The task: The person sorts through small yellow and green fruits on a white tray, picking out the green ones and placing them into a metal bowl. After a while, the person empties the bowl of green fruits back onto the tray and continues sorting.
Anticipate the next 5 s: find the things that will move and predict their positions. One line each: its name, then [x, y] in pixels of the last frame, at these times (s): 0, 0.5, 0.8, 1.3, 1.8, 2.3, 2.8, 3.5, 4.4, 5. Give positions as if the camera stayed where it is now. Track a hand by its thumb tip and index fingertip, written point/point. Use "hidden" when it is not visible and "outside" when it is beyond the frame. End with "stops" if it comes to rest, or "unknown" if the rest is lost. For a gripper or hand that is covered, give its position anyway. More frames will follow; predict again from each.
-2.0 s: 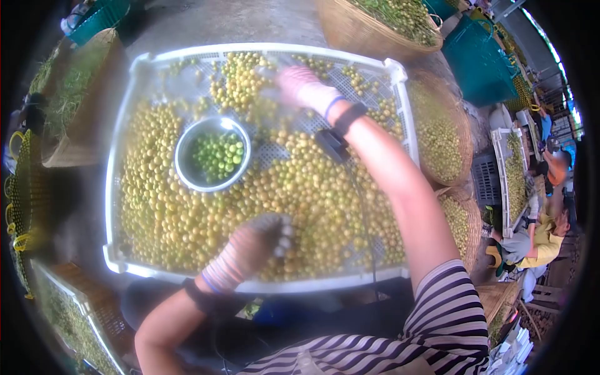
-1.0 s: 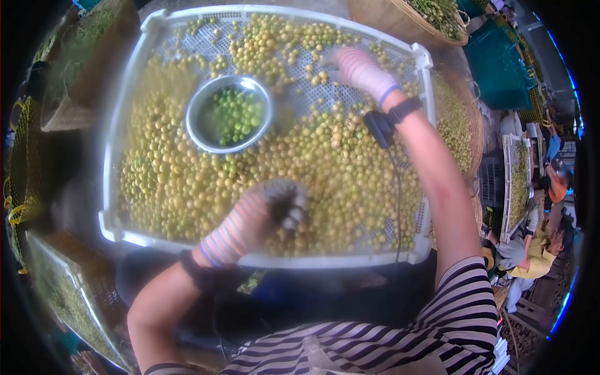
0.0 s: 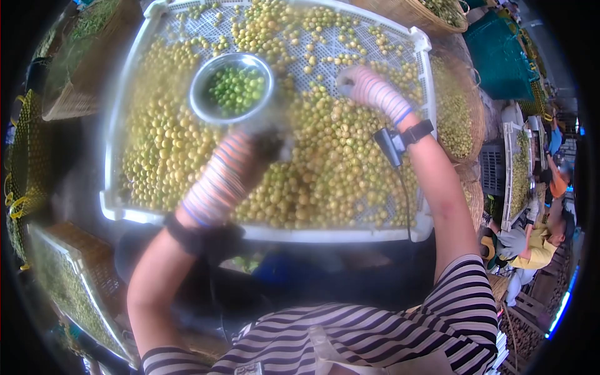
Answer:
left hand: [272, 117]/[285, 119] [231, 88]/[224, 70] [224, 79]/[230, 66] [244, 94]/[248, 85] [253, 115]/[261, 107] [280, 145]/[289, 145] [265, 131]/[283, 139] [236, 107]/[253, 108] [207, 92]/[219, 88] [210, 92]/[227, 87]
right hand: [341, 90]/[341, 89] [360, 88]/[359, 79] [331, 94]/[320, 91] [251, 38]/[252, 30] [311, 51]/[307, 49] [305, 88]/[303, 82] [287, 103]/[291, 98] [294, 42]/[292, 35] [257, 13]/[253, 12] [280, 18]/[283, 15]

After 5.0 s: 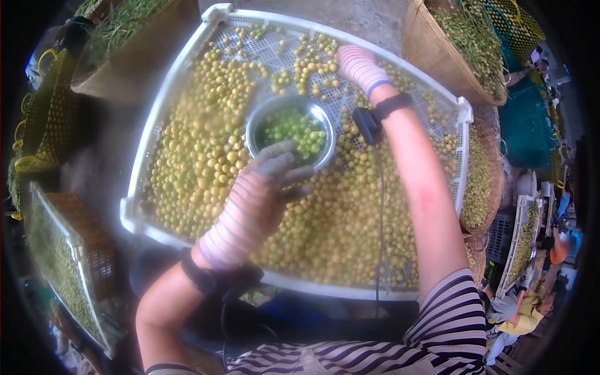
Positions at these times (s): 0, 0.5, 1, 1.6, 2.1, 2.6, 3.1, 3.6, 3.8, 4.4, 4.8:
left hand: [284, 153]/[296, 145] [269, 142]/[290, 145] [280, 153]/[302, 159] [280, 156]/[302, 162] [272, 149]/[296, 153] [281, 146]/[299, 149] [270, 134]/[283, 134] [295, 145]/[298, 122] [293, 146]/[299, 129] [297, 151]/[305, 145] [306, 159]/[311, 153]
right hand: [347, 67]/[349, 63] [306, 71]/[300, 63] [339, 44]/[332, 39] [324, 40]/[323, 37] [322, 79]/[324, 76] [338, 67]/[344, 64] [359, 189]/[360, 184] [379, 127]/[374, 121] [371, 99]/[364, 93] [360, 105]/[362, 93] [349, 101]/[359, 94]

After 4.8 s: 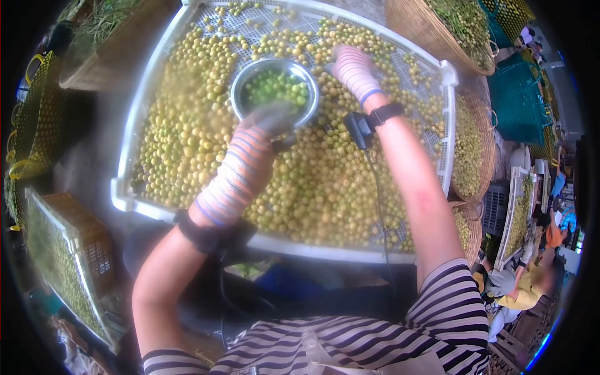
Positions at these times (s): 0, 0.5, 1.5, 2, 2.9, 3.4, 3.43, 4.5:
left hand: [283, 111]/[289, 108] [285, 118]/[298, 116] [294, 136]/[311, 151] [296, 137]/[313, 152] [288, 131]/[308, 146] [297, 141]/[315, 150] [298, 142]/[315, 151] [306, 157]/[320, 168]
right hand: [330, 66]/[339, 60] [324, 65]/[319, 61] [329, 22]/[331, 19] [351, 32]/[349, 31] [323, 59]/[323, 55] [352, 61]/[349, 56] [352, 61]/[349, 56] [373, 61]/[369, 55]

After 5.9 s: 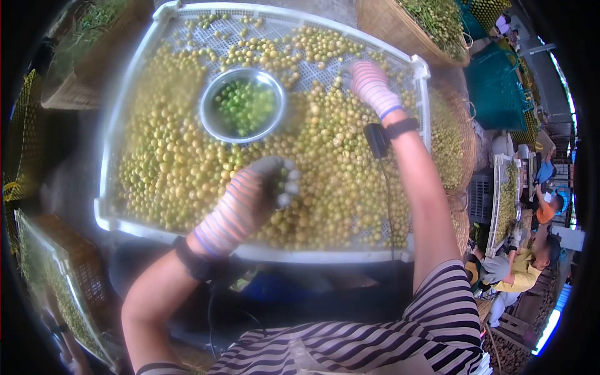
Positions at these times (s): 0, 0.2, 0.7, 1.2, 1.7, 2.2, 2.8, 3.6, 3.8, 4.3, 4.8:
left hand: [274, 156]/[289, 164] [272, 158]/[288, 166] [274, 157]/[289, 166] [242, 106]/[251, 99] [252, 113]/[254, 89] [253, 126]/[260, 113] [333, 202]/[328, 195] [307, 186]/[301, 167] [307, 185]/[299, 165] [303, 171]/[302, 167] [298, 190]/[297, 173]
right hand: [345, 79]/[344, 73] [349, 76]/[349, 73] [337, 72]/[339, 72] [346, 274]/[344, 271] [341, 257]/[333, 242] [387, 99]/[389, 96] [333, 186]/[330, 185] [336, 140]/[333, 131] [329, 124]/[330, 124] [315, 167]/[314, 163] [300, 47]/[300, 43]

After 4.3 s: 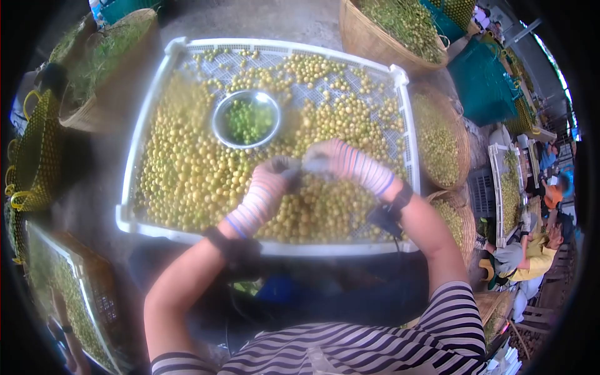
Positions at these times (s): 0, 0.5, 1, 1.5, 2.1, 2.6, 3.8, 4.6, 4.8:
left hand: [299, 167]/[298, 166] [296, 184]/[295, 172] [306, 191]/[308, 180] stops
right hand: [308, 164]/[307, 161] [291, 72]/[291, 69] [308, 62]/[306, 62] [318, 60]/[323, 58] [332, 60]/[339, 59] [327, 65]/[330, 60] [331, 67]/[327, 64] [343, 51]/[345, 52] [337, 69]/[331, 66]

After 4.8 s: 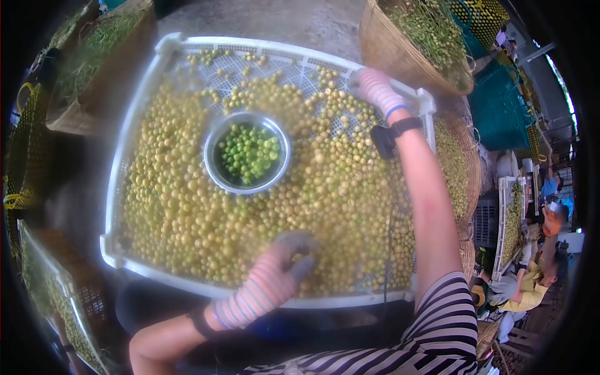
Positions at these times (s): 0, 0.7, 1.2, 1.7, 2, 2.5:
right hand: [359, 89]/[352, 83] [340, 85]/[341, 81] [280, 116]/[274, 109] [297, 96]/[299, 89] [283, 99]/[281, 91] [253, 121]/[262, 105]

